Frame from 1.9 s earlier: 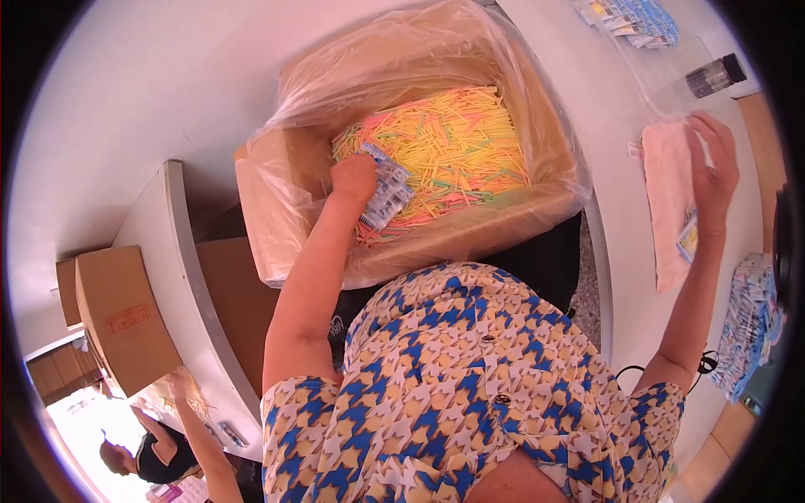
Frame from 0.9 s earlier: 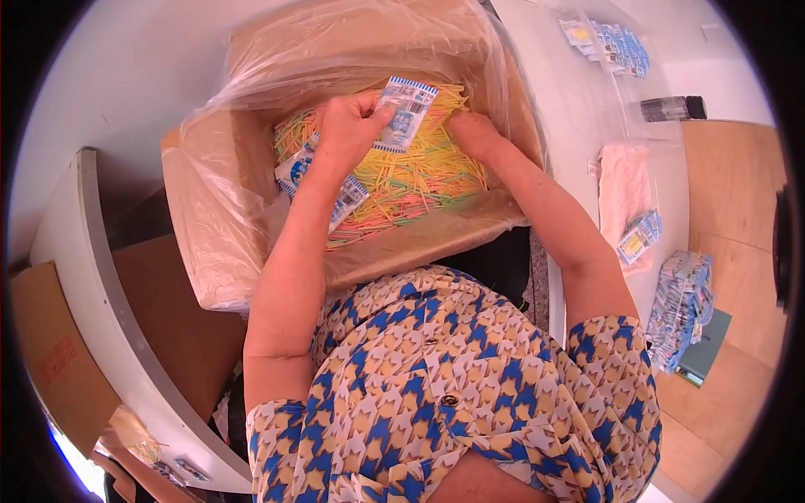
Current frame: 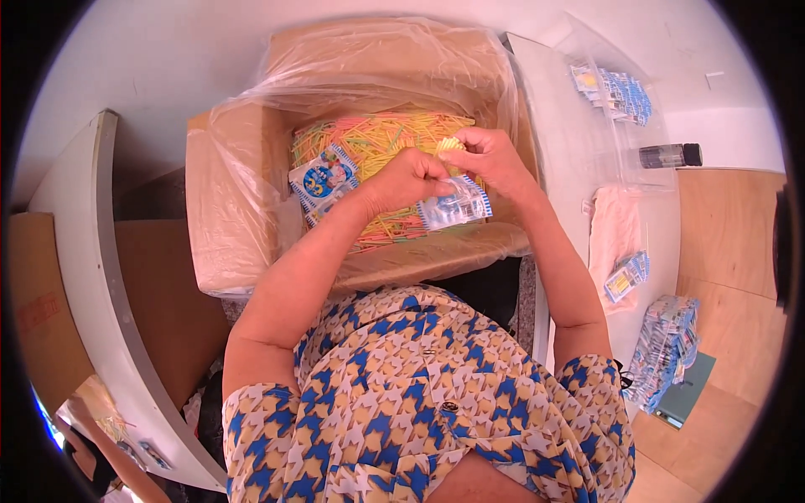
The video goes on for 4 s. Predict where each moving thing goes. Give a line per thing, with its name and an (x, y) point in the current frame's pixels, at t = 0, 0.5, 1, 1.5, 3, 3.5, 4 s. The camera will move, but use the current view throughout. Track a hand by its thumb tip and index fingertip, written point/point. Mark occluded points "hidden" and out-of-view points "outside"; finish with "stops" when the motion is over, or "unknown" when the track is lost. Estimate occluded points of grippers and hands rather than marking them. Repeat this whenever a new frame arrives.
blue and white candy packet: (454, 204) (444, 180) (408, 180) (410, 189) (516, 202) (510, 185) (517, 184)
bundle of yellow candy straws: (450, 147) (486, 140) (468, 181) (459, 208) (527, 170) (526, 173) (526, 160)
left hand: (449, 196)/(446, 196) (432, 170)/(435, 166) (401, 162)/(407, 164) (405, 169)/(409, 173) (475, 187)/(479, 182) (476, 170)/(478, 171) (482, 173)/(487, 179)
right hand: (444, 157)/(445, 152) (477, 120)/(480, 128) (453, 154)/(464, 166) (442, 192)/(450, 195) (519, 145)/(524, 160) (521, 151)/(530, 161) (515, 147)/(524, 152)

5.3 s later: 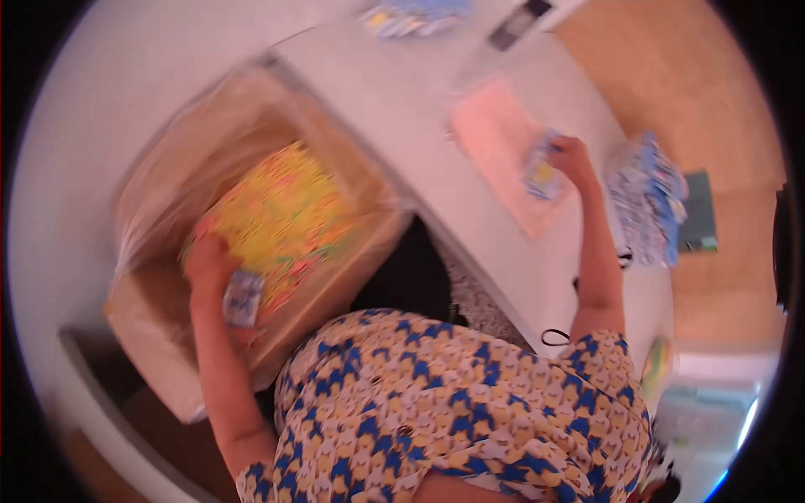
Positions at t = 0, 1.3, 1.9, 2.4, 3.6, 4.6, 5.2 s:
blue and white candy packet: (545, 169) (529, 225) stops
blue and white candy packet: hidden (208, 285) (204, 238) (206, 240) (232, 276) (228, 260) (247, 259)
bundle of yellow candy straws: hidden hidden hidden hidden (227, 228) (230, 235) (246, 235)
left hand: (239, 260)/(225, 247) (204, 270)/(203, 259) (208, 231)/(216, 226) (212, 230)/(221, 224) (242, 261)/(244, 258) (234, 260)/(239, 250) (250, 261)/(257, 253)
right hand: (554, 154)/(554, 146) (205, 270)/(205, 257) (311, 206)/(310, 200) (318, 209)/(314, 201) (211, 233)/(226, 227) (211, 223)/(227, 221) (225, 222)/(241, 216)

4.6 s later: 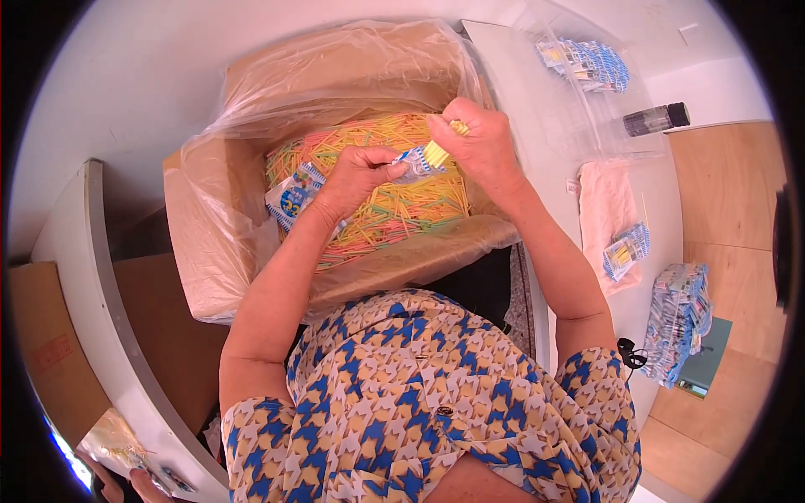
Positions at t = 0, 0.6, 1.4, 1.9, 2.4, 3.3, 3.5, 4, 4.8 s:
blue and white candy packet: (418, 165) (440, 175) (448, 160) (627, 240) (613, 253) stops
bundle of yellow candy straws: (444, 145) (463, 154) hidden hidden hidden hidden hidden hidden hidden
bundle of yellow candy straws: hidden hidden hidden hidden hidden (429, 149) (406, 155) (389, 157) (373, 142)
left hand: (405, 170)/(411, 164) (424, 179)/(430, 176) (424, 166)/(432, 163) (429, 157)/(429, 151) (380, 151)/(377, 147) (392, 153)/(389, 147) (408, 171)/(409, 165) (400, 173)/(397, 182) (391, 143)/(387, 155)
right hand: (432, 123)/(448, 131) (451, 132)/(467, 136) (449, 157)/(456, 137) (635, 234)/(636, 233) (479, 187)/(482, 190) (432, 160)/(430, 156) (405, 161)/(405, 162) (373, 156)/(385, 146) (431, 172)/(434, 171)

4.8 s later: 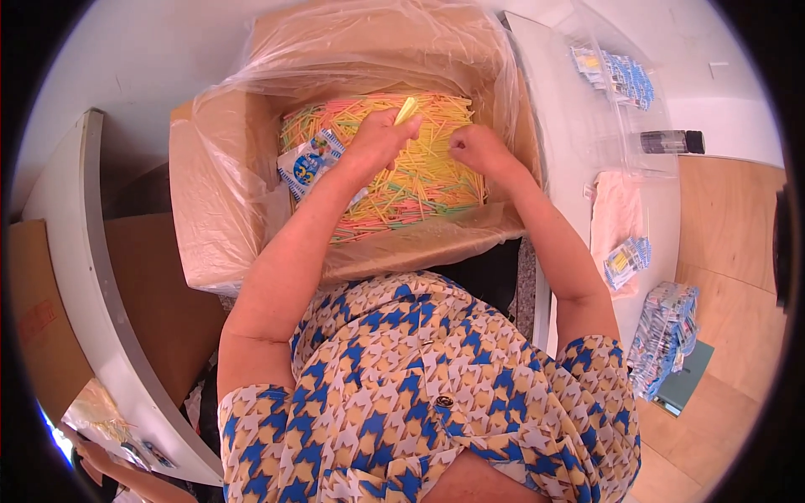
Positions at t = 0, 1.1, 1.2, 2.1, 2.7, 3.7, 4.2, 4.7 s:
blue and white candy packet: hidden hidden hidden (358, 179) (402, 174) (508, 214) (498, 201) (505, 217)
bundle of yellow candy straws: (402, 117) (412, 130) (411, 131) (489, 170) (484, 189) (507, 208) (518, 179) (482, 178)
left hand: (423, 120)/(416, 133) (429, 147)/(432, 147) (432, 150)/(434, 148) (355, 197)/(333, 170) (376, 173)/(383, 156) (460, 174)/(468, 171) (457, 182)/(461, 175) (453, 183)/(458, 180)
right hand: (456, 154)/(458, 153) (404, 133)/(414, 108) (403, 132)/(415, 112) (481, 157)/(493, 163) (475, 169)/(485, 170) (497, 190)/(504, 193) (508, 149)/(520, 163) (484, 162)/(493, 156)

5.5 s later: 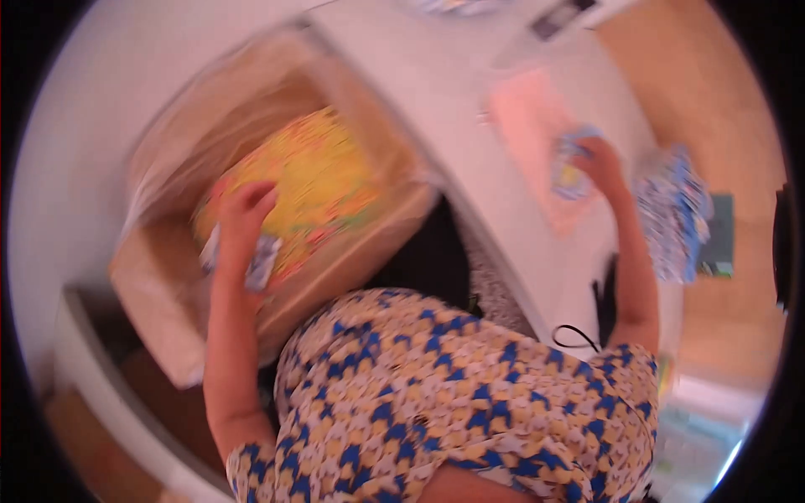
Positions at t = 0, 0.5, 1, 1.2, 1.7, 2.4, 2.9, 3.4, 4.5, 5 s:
blue and white candy packet: (574, 167) (587, 197) stops
blue and white candy packet: hidden hidden (226, 251) (217, 255) (237, 212) (249, 175) (289, 218) (295, 241) (302, 232) (308, 233)
bundle of yellow candy straws: hidden hidden hidden hidden hidden hidden (327, 171) (266, 211) (312, 221) (314, 213)
left hand: (276, 196)/(274, 187) (261, 249)/(241, 237) (222, 263)/(214, 262) (216, 264)/(212, 264) (228, 214)/(232, 206) (242, 188)/(245, 186) (277, 225)/(279, 224) (285, 245)/(286, 241) (291, 242)/(295, 231) (295, 242)/(298, 231)
right hand: (581, 159)/(584, 145) (503, 169)/(499, 161) (322, 247)/(310, 245) (264, 262)/(254, 255) (234, 209)/(235, 195) (345, 191)/(342, 185) (331, 180)/(333, 176) (262, 217)/(266, 211) (287, 208)/(308, 211) (289, 201)/(311, 199)

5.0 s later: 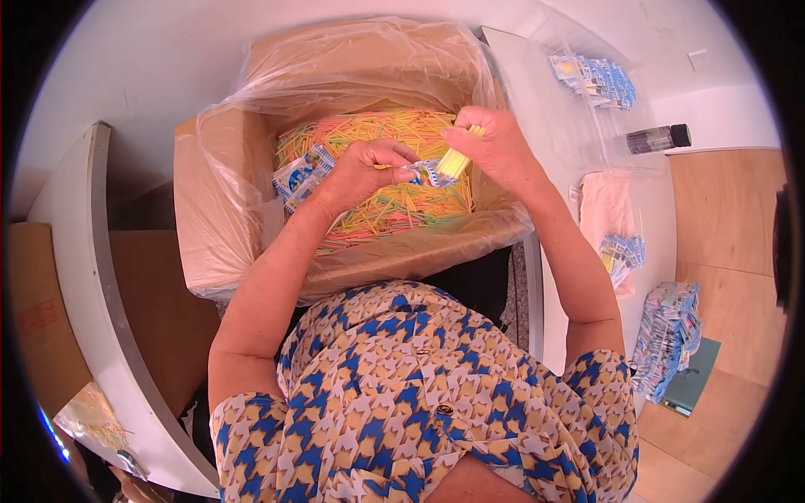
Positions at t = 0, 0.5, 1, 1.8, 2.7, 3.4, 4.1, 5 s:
blue and white candy packet: (615, 258) (615, 258) (615, 258) (615, 258) (643, 217) hidden hidden hidden
blue and white candy packet: (428, 174) (419, 164) (632, 216) (633, 249) (650, 237) (655, 235) (649, 237) (692, 186)
stack of filled candy packets: (623, 255) (623, 255) (623, 255) (635, 231) (645, 226) (647, 226) (639, 233) (687, 187)
left hand: (411, 176)/(418, 168) (405, 163)/(411, 167) (432, 153)/(434, 139) (627, 234)/(642, 213) (648, 228)/(653, 200) (654, 240)/(664, 202) (642, 238)/(663, 212) (667, 226)/(687, 190)
right hand: (445, 132)/(460, 141) (435, 134)/(442, 122) (633, 208)/(632, 198) (649, 238)/(653, 234) (667, 232)/(672, 229) (650, 243)/(665, 226) (642, 245)/(657, 223) (698, 182)/(696, 168)

